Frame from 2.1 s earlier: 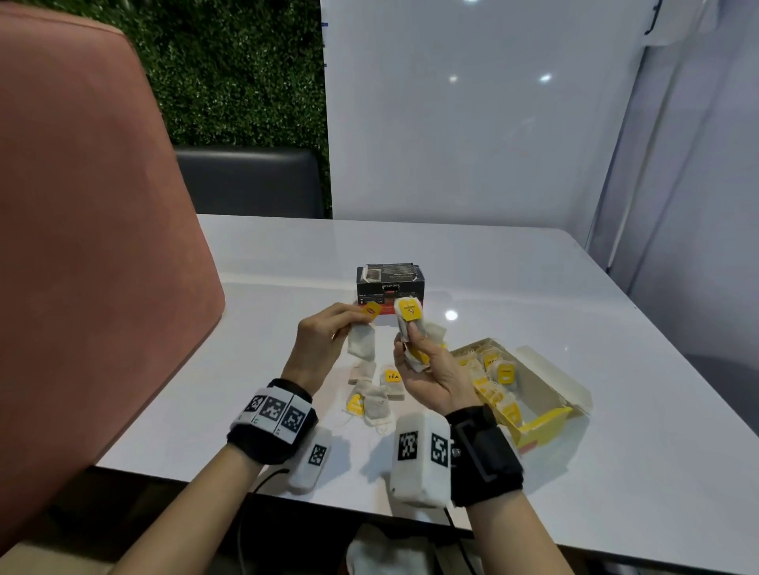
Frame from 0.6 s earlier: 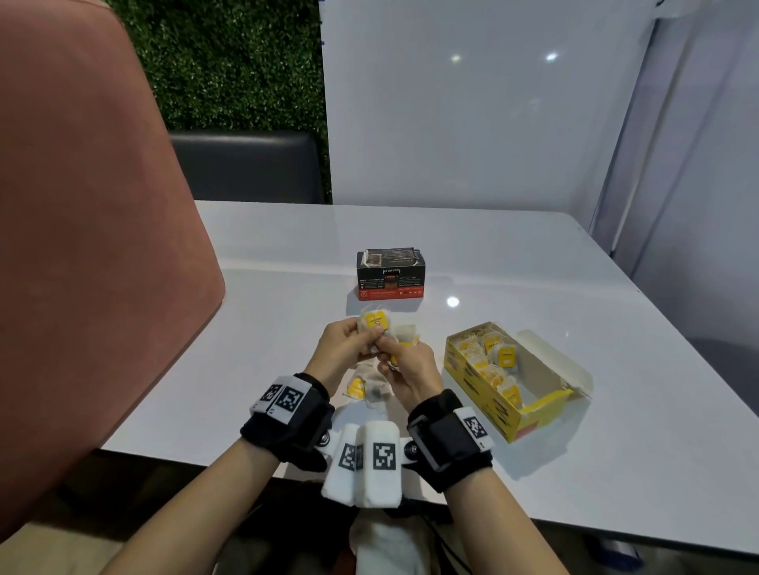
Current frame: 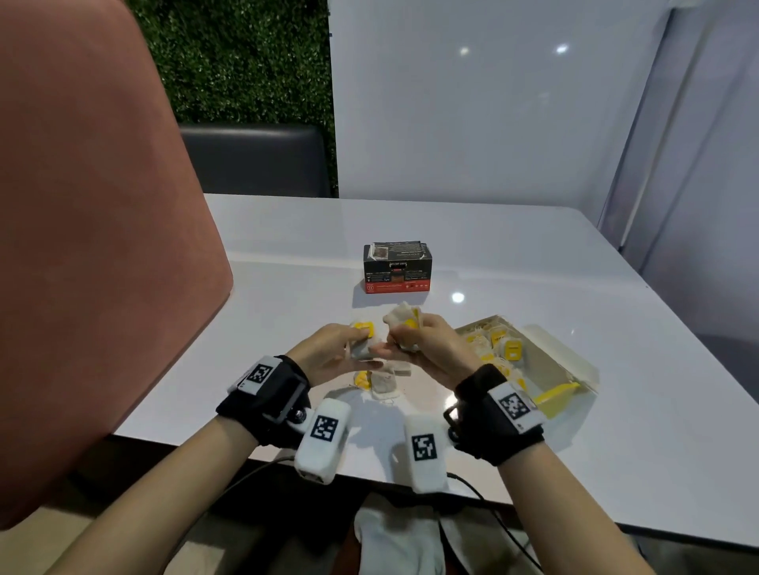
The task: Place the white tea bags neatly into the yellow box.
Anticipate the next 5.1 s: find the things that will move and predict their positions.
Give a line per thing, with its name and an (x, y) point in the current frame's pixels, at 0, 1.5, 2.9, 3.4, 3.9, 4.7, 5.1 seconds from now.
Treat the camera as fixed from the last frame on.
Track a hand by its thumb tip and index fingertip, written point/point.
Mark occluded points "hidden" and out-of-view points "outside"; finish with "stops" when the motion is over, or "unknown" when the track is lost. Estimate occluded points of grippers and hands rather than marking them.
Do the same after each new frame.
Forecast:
stack of white tea bags: (403, 320) (427, 331) (374, 355) (375, 363) (374, 364) (367, 363) (370, 360)
white tea bag with yellow tag: (362, 340) (357, 323) hidden hidden hidden hidden hidden
left hand: (370, 333)/(386, 337) (367, 318)/(371, 315) (358, 305)/(394, 344) (364, 314)/(397, 355) (362, 310)/(396, 354) (360, 310)/(394, 352) (361, 310)/(401, 351)
right hand: (389, 327)/(383, 326) (416, 315)/(405, 317) (376, 339)/(365, 335) (376, 343)/(371, 341) (378, 332)/(373, 333) (374, 353)/(371, 351) (375, 342)/(378, 339)

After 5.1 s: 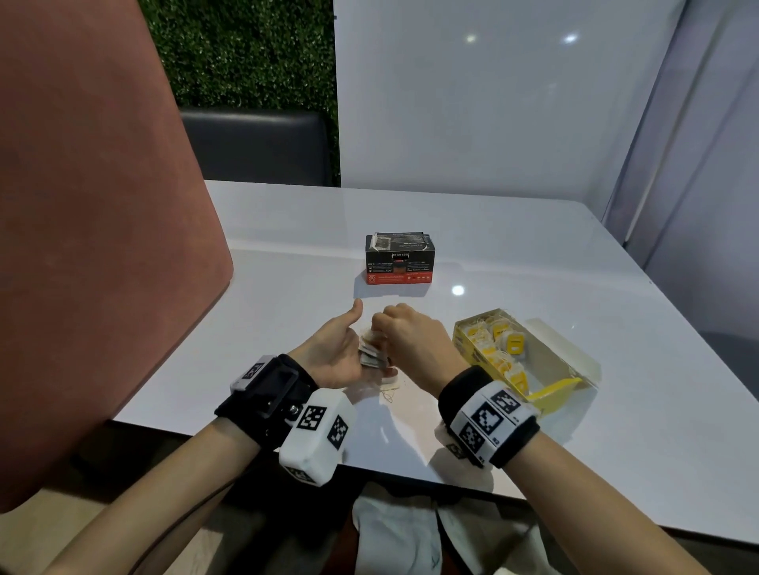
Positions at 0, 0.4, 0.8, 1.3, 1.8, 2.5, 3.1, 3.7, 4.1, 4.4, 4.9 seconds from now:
stack of white tea bags: (371, 351) (372, 350) (333, 333) (313, 336) (339, 344) (349, 345) (357, 327) (484, 294) (537, 347) (521, 359) (522, 360)
white tea bag with yellow tag: (384, 375) (384, 375) (384, 375) (380, 369) (344, 313) (349, 311) hidden hidden hidden hidden hidden
left hand: (363, 300)/(402, 343) (365, 299)/(399, 343) (340, 332)/(347, 327) (320, 322)/(333, 322) (349, 329)/(365, 327) (337, 298)/(376, 332) (366, 337)/(378, 328) (481, 317)/(448, 253) (514, 365)/(526, 363) (518, 394)/(521, 395) (513, 394)/(511, 393)
right hand: (377, 333)/(380, 330) (381, 342)/(376, 338) (408, 314)/(395, 314) (385, 364)/(383, 357) (356, 309)/(355, 299) (364, 318)/(369, 315) (390, 309)/(372, 299) (482, 312)/(463, 287) (538, 351)/(525, 344) (531, 361)/(515, 360) (543, 394)/(517, 342)

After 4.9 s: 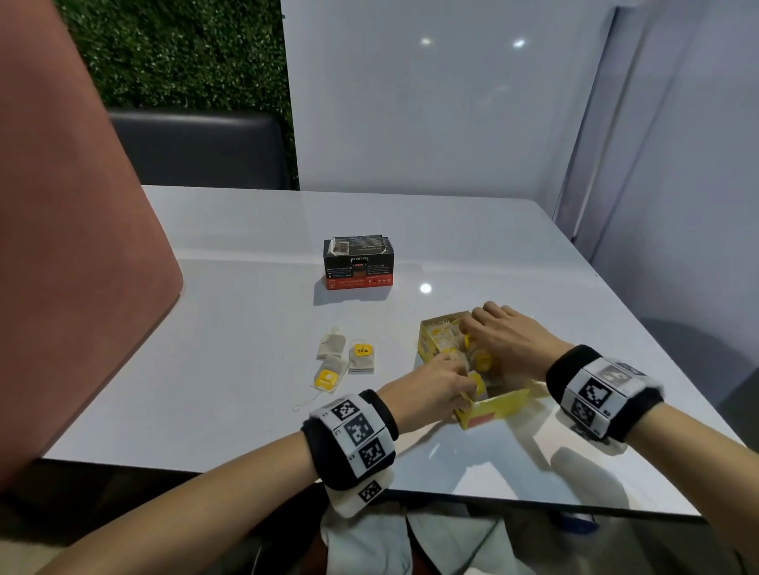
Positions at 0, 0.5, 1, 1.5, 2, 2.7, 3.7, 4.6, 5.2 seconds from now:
white tea bag with yellow tag: (328, 376) (328, 376) (328, 376) (328, 376) (325, 372) (321, 366) (322, 357) (261, 354) (305, 358)
white tea bag with yellow tag: (362, 357) (362, 357) (362, 357) (362, 357) (362, 357) (358, 354) (327, 348) (257, 346) (304, 352)
white tea bag with yellow tag: (332, 345) (332, 345) (332, 345) (332, 345) (332, 345) hidden hidden (312, 356) (309, 334)
left hand: (471, 393)/(470, 392) (463, 397)/(463, 394) (463, 397)/(467, 395) (458, 399)/(469, 393) (420, 375)/(445, 363) (328, 364)/(320, 358) (319, 331)/(324, 350) (268, 351)/(272, 339) (292, 316)/(333, 341)
right hand: (501, 391)/(474, 341) (488, 347)/(464, 295) (486, 393)/(475, 400) (496, 385)/(471, 403) (494, 373)/(474, 388) (364, 346)/(370, 339) (322, 348)/(336, 352) (317, 359)/(328, 349) (311, 327)/(311, 321)

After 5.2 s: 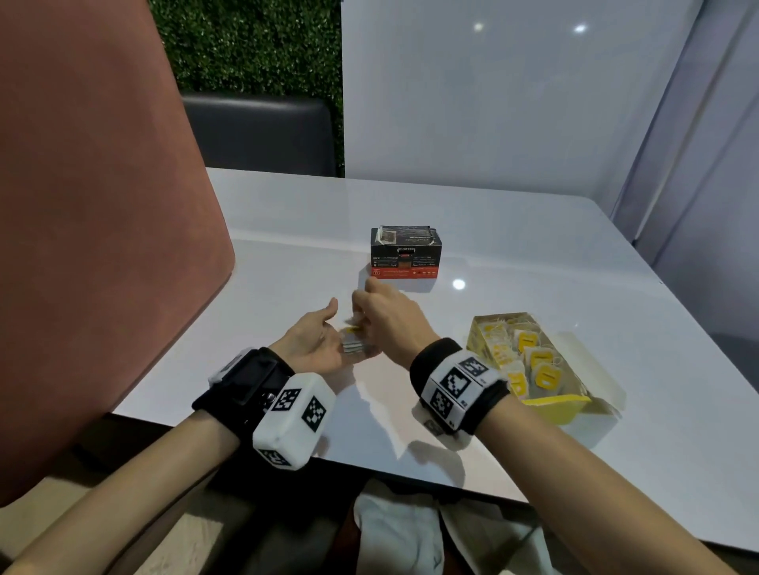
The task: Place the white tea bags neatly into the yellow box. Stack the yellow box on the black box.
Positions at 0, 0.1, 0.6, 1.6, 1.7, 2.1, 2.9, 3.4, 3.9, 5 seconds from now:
yellow tea box: (528, 368) (528, 368) (528, 368) (528, 371) (531, 373) (511, 374) (501, 379) (427, 352) (437, 346) (436, 355)
stack of white tea bags: (542, 365) (542, 365) (542, 365) (542, 365) (542, 365) (532, 366) (514, 368) (436, 336) (444, 336) hidden
white tea bag with yellow tag: (352, 344) (354, 345) (370, 332) hidden hidden hidden hidden hidden hidden hidden
white tea bag with yellow tag: (352, 338) (354, 340) (370, 327) hidden hidden hidden hidden hidden hidden hidden
left hand: (342, 301)/(380, 329) (343, 296)/(385, 330) (376, 331)/(393, 327) (509, 392)/(509, 394) (506, 390)/(509, 395) (510, 398)/(517, 402) (442, 345)/(443, 320) (371, 341)/(383, 333) (389, 349)/(380, 324) (398, 371)/(404, 322)
right hand: (360, 313)/(361, 307) (366, 325)/(362, 321) (396, 319)/(383, 315) (549, 395)/(530, 393) (546, 391)/(528, 395) (533, 395)/(517, 398) (539, 407)/(564, 363) (463, 344)/(471, 324) (482, 291)/(466, 288) (457, 371)/(435, 360)

